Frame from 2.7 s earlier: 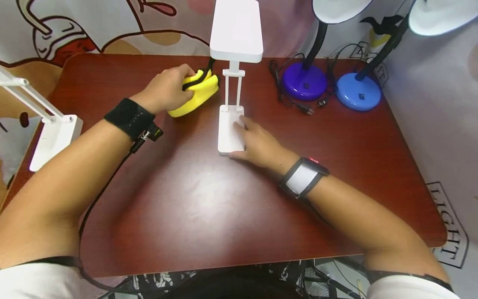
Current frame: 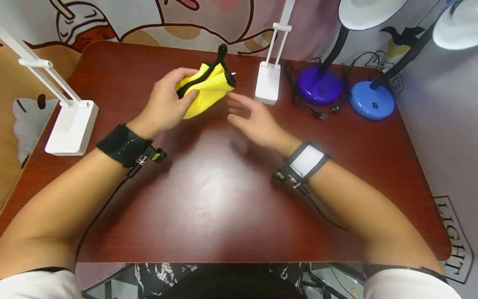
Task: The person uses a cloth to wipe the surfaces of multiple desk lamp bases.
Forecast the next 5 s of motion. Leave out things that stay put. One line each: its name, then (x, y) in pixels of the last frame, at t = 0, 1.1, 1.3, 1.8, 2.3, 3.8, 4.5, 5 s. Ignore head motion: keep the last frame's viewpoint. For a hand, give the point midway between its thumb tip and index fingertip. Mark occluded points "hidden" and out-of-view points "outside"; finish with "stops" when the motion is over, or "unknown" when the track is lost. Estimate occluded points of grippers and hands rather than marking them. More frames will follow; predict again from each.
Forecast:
yellow cloth with black trim: (206, 87) (272, 121) (273, 123) (273, 123) (272, 122) (250, 161) (250, 173) (261, 175)
white folding desk lamp: (73, 125) (82, 123) (84, 123) (170, 123) (241, 135) (246, 131) stops
right hand: (229, 102) (277, 119) (278, 119) (277, 120) (278, 119) (251, 162) (250, 177) (263, 170)

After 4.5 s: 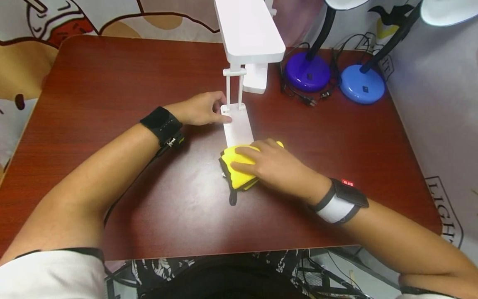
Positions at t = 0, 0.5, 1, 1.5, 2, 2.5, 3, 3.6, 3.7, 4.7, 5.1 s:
yellow cloth with black trim: (239, 166) (250, 168) (260, 115) (261, 132) (267, 148) (232, 132) (209, 117) (213, 128) (215, 136) (193, 94) (227, 95)
white folding desk lamp: (237, 125) (235, 126) (236, 127) (235, 127) (236, 127) (236, 88) (236, 128) stops
left hand: (226, 113) (226, 113) (227, 113) (227, 113) (227, 111) (220, 128) (207, 110) (219, 123) (220, 130) (190, 83) (229, 87)
right hand: (239, 170) (251, 162) (262, 102) (263, 118) (266, 132) (232, 116) (220, 114) (226, 141) (225, 140) (231, 140) (231, 140)

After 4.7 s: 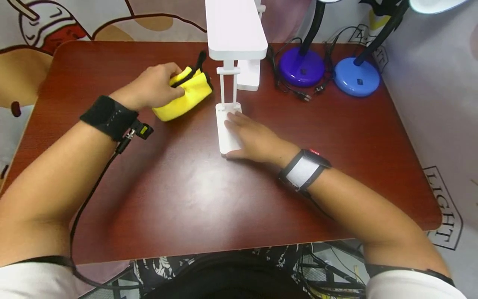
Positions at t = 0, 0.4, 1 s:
yellow cloth with black trim: (185, 94) (219, 94) (214, 96)
left hand: (182, 83) (221, 85) (214, 86)

